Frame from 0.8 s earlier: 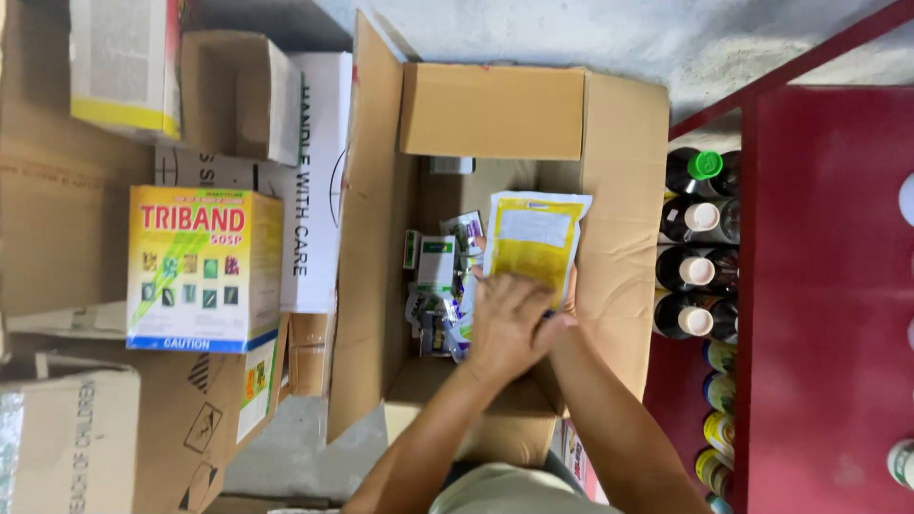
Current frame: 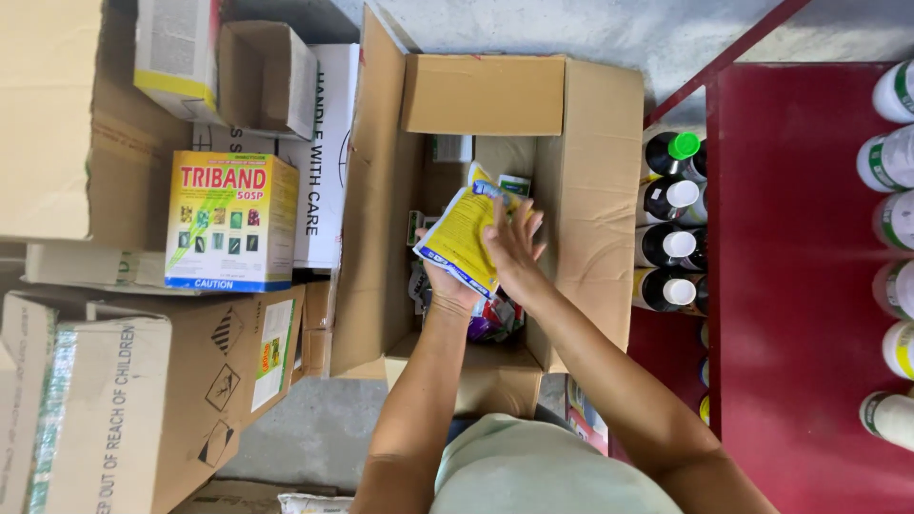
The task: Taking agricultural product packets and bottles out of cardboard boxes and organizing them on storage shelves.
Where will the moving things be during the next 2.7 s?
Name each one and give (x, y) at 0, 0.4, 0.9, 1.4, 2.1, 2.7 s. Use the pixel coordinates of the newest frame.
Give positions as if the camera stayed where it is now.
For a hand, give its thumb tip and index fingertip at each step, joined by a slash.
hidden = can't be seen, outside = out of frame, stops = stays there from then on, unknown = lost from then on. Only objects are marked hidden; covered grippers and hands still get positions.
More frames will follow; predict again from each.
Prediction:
stack of yellow product packets: (468, 236) (477, 247) (499, 314) outside outside hidden
left hand: (423, 227)/(475, 207) (418, 242)/(477, 216) (426, 288)/(496, 273) outside/(478, 463) outside outside
right hand: (488, 231)/(500, 202) (490, 244)/(519, 189) (582, 325)/(578, 299) outside outside unknown

